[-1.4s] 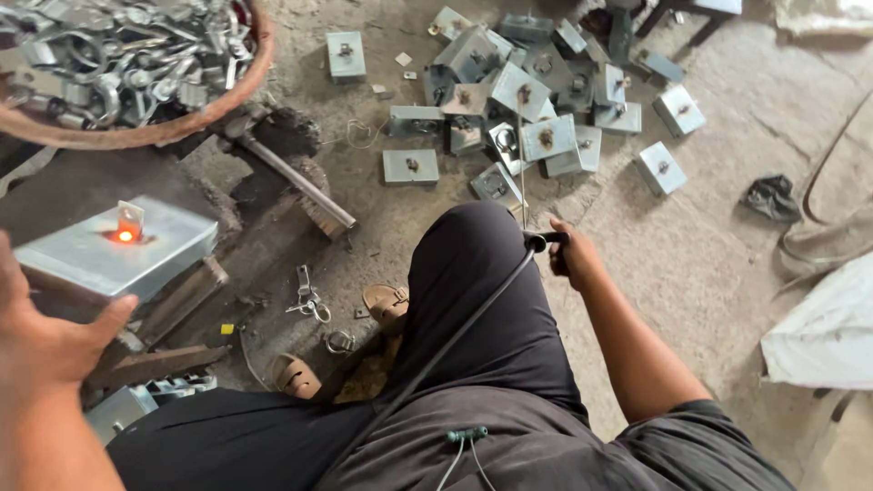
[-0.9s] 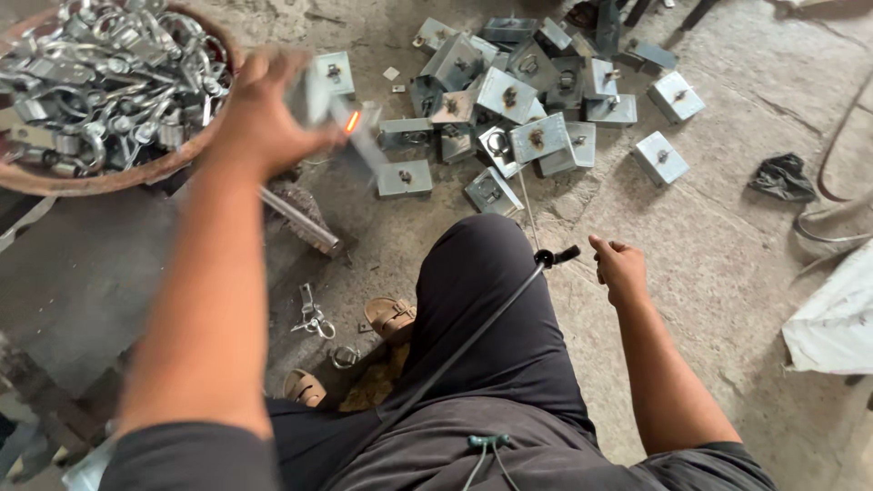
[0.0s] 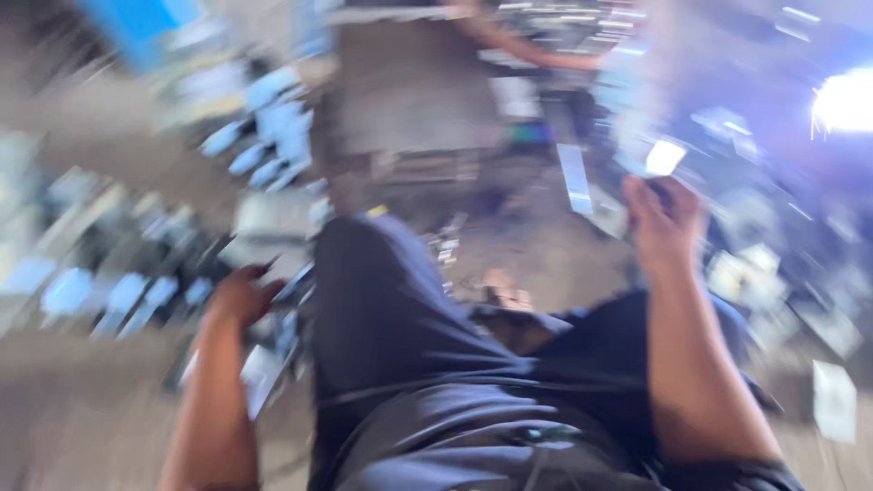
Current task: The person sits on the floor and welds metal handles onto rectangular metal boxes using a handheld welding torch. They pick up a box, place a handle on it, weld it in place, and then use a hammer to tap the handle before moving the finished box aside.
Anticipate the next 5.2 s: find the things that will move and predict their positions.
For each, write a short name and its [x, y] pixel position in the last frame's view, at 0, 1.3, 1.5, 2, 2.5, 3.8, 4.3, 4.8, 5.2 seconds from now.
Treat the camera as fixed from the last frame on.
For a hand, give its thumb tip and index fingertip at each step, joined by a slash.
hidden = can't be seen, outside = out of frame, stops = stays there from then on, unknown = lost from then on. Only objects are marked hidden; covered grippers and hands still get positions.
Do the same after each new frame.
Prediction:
rectangular slotted metal box: [270, 229] [210, 257] [299, 187] [430, 142] stops
steel hammer: [570, 161] [570, 161] [570, 161] [570, 161] [570, 161] [550, 118] [549, 121] [651, 158] [485, 159]
left hand: [290, 280]/[271, 268] [122, 277]/[143, 274] [259, 183]/[254, 191] [445, 196]/[441, 191] [535, 10]/[496, 3] [411, 89]/[415, 99] [432, 93]/[425, 93] [433, 97]/[431, 98] [436, 100]/[433, 102]
right hand: [632, 185]/[631, 196] [476, 201]/[479, 192] [478, 195]/[485, 187] [487, 190]/[488, 182] [483, 185]/[486, 168] [542, 162]/[558, 140] [550, 176]/[563, 156] [608, 158]/[621, 129] [503, 220]/[517, 188]

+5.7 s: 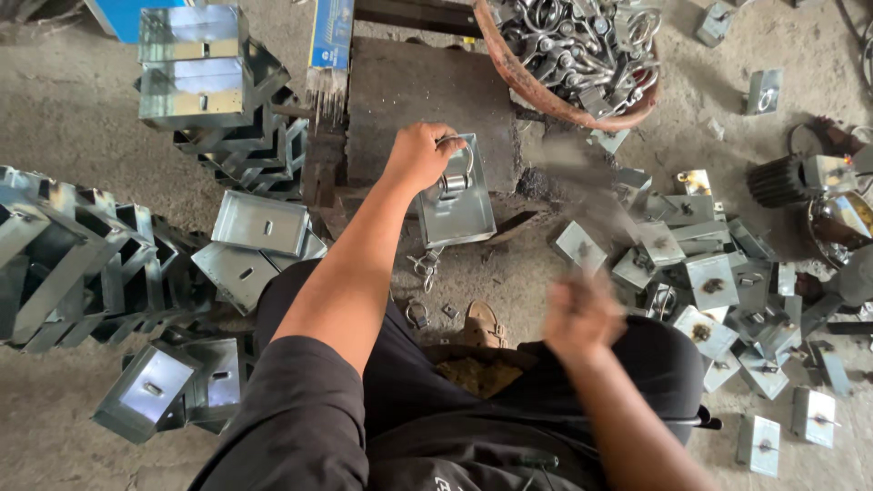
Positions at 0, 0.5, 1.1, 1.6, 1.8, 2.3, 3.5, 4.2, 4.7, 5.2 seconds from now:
rectangular slotted metal box: [456, 194] [454, 185] [479, 147] [479, 136] [486, 105] [454, 132] [456, 132] [453, 133] stops
metal ring handle with tab: [456, 169] [445, 173] [491, 160] [495, 143] [487, 83] [443, 121] [448, 118] [447, 118] [447, 118] hidden
steel hammer: [589, 205] [614, 230] [634, 175] [564, 190] [584, 182] stops
welding torch with electrode: [704, 417] [704, 417] [704, 417] [704, 417] [704, 417] [704, 417] [783, 294] [627, 249] [609, 244] [611, 243]
left hand: [461, 144]/[456, 143] [439, 144]/[436, 130] [443, 131]/[451, 129] [446, 117]/[438, 121] [433, 144]/[427, 144] [438, 129]/[436, 111] [439, 110]/[440, 102] [433, 113]/[435, 104] [431, 114]/[433, 107] [426, 113]/[428, 106]
right hand: [562, 289]/[576, 268] [559, 269]/[560, 265] [598, 250]/[627, 218] [551, 245]/[566, 219] [575, 238]/[587, 209] [573, 219]/[589, 200] [780, 290]/[769, 271] [560, 269]/[599, 244] [548, 264]/[582, 234] [549, 264]/[582, 240]

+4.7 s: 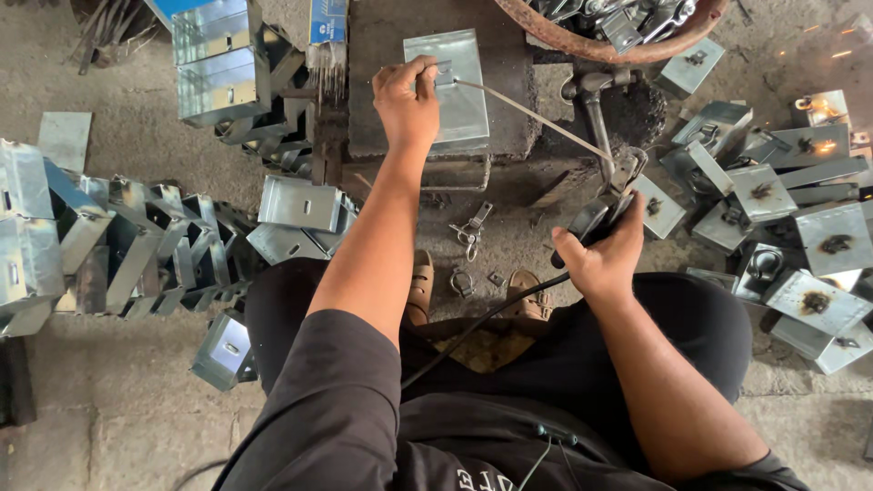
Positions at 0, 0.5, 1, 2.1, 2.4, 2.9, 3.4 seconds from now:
welding torch with electrode: [603, 207] [602, 207] [601, 208] [601, 208] [599, 208] [654, 217] [682, 212]
left hand: [432, 71]/[432, 62] [428, 70]/[430, 62] [428, 70]/[429, 63] [428, 73]/[427, 68] [428, 73]/[427, 69] [426, 68]/[410, 71] [496, 139]/[413, 111]
right hand: [561, 229]/[604, 191] [560, 229]/[602, 199] [558, 228]/[599, 197] [559, 230]/[599, 200] [555, 228]/[599, 200] [589, 221]/[653, 197] [662, 200]/[693, 173]

